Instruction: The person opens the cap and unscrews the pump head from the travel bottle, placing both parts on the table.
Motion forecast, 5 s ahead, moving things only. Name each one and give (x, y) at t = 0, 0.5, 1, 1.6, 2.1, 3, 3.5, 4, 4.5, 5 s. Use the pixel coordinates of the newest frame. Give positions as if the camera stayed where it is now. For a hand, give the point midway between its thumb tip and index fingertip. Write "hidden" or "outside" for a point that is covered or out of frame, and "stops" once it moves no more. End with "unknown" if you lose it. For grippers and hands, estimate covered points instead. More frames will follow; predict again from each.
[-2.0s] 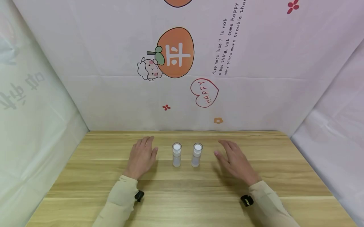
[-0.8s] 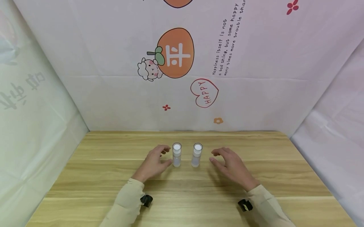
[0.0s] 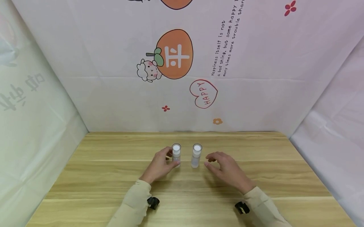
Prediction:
clear travel bottle: (176, 160) (176, 161) (175, 159) (178, 161) (181, 164) (184, 168) stops
clear plastic cap: (176, 149) (177, 150) (181, 152) (186, 156) (191, 160) (194, 165) (197, 166) (197, 166) stops
white pump head: (176, 151) (177, 152) (180, 153) (185, 157) (189, 161) (192, 166) (194, 167) (195, 167) (196, 166) (197, 164)
left hand: (182, 157) (182, 156) (182, 159) (184, 162) (187, 165) (190, 169) stops
right hand: (209, 161) (205, 165) (202, 167) (201, 166) (200, 164) (198, 164) (196, 168) (197, 167) (199, 166) (200, 165)

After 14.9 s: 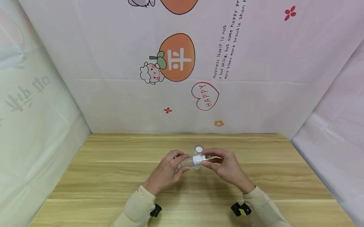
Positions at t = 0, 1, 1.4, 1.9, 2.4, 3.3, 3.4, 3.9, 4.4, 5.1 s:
clear travel bottle: (188, 163) (186, 164) (185, 164) (184, 164) (184, 165) (181, 165) stops
clear plastic cap: (205, 158) (209, 157) (211, 157) (215, 156) (221, 155) (229, 154) (228, 154) (222, 160) (218, 162) (216, 161)
white pump head: (198, 160) (197, 161) (196, 161) (195, 161) (194, 161) (192, 161) stops
left hand: (194, 163) (192, 164) (191, 164) (190, 165) (190, 165) (188, 165) stops
right hand: (205, 159) (209, 158) (212, 157) (216, 156) (222, 154) (227, 151) (227, 152) (221, 156) (219, 159) (217, 159)

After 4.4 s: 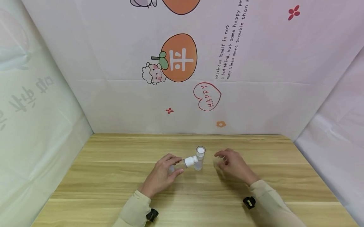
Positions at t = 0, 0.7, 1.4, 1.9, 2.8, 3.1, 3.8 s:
clear plastic cap: (220, 163) (218, 162) (219, 158) stops

